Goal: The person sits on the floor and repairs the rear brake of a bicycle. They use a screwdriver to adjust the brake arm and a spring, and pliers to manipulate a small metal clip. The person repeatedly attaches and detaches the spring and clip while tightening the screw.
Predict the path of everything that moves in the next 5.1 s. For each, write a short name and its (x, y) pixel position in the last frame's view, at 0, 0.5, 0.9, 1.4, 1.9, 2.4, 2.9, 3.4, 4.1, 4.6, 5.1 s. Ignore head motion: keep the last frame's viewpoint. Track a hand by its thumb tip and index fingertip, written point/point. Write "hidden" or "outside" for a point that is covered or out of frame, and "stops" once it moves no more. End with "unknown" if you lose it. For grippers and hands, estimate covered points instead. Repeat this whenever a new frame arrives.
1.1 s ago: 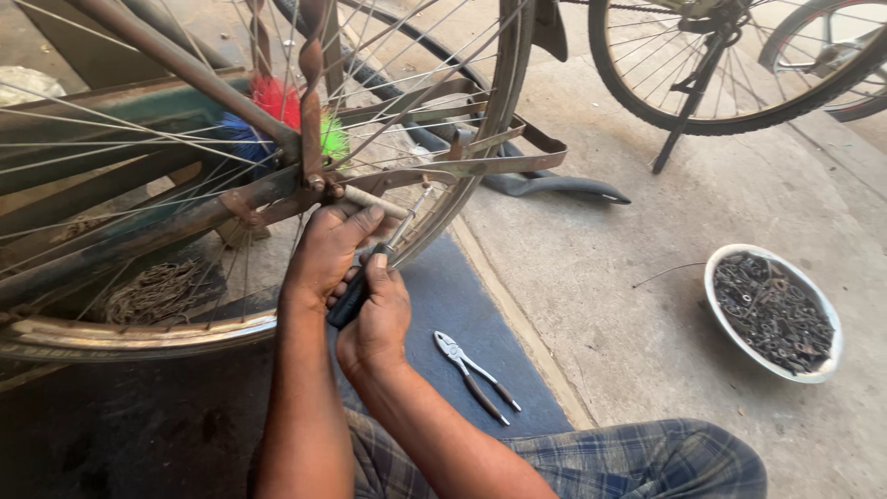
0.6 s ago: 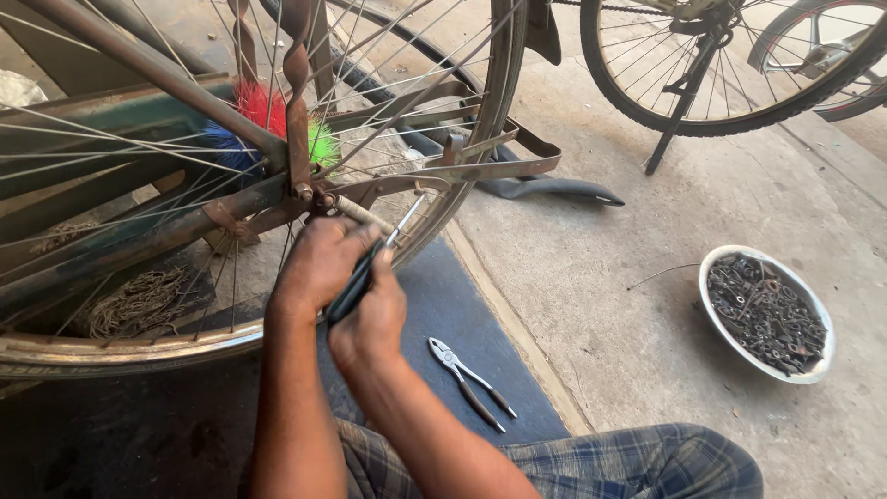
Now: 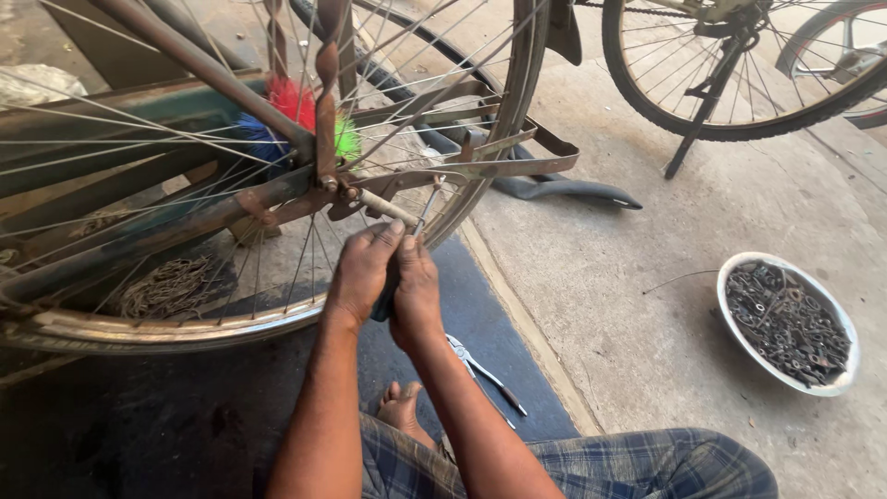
black-handled screwdriver: (403, 255) (423, 253) (437, 252) (447, 248) (466, 240) (461, 241) (456, 245) (450, 250) (451, 248) (439, 246) (406, 246)
metal coil spring: (388, 208) (395, 210) (399, 210) (402, 205) (404, 193) (404, 193) (403, 193) (402, 193) (403, 193) (391, 186) (391, 192)
left hand: (398, 223)/(415, 238) (422, 241)/(432, 256) (427, 244)/(437, 270) (438, 245)/(451, 268) (462, 244)/(477, 245) (453, 239)/(480, 247) (471, 238)/(476, 261) (466, 240)/(468, 266) (464, 239)/(471, 264) (461, 242)/(461, 259) (422, 264)/(399, 261)
right hand: (411, 238)/(389, 235) (413, 245)/(403, 256) (428, 247)/(423, 257) (439, 249)/(435, 257) (460, 248)/(457, 254) (462, 249)/(473, 253) (481, 320)/(484, 307) (462, 382)/(475, 358) (462, 379)/(475, 354) stops

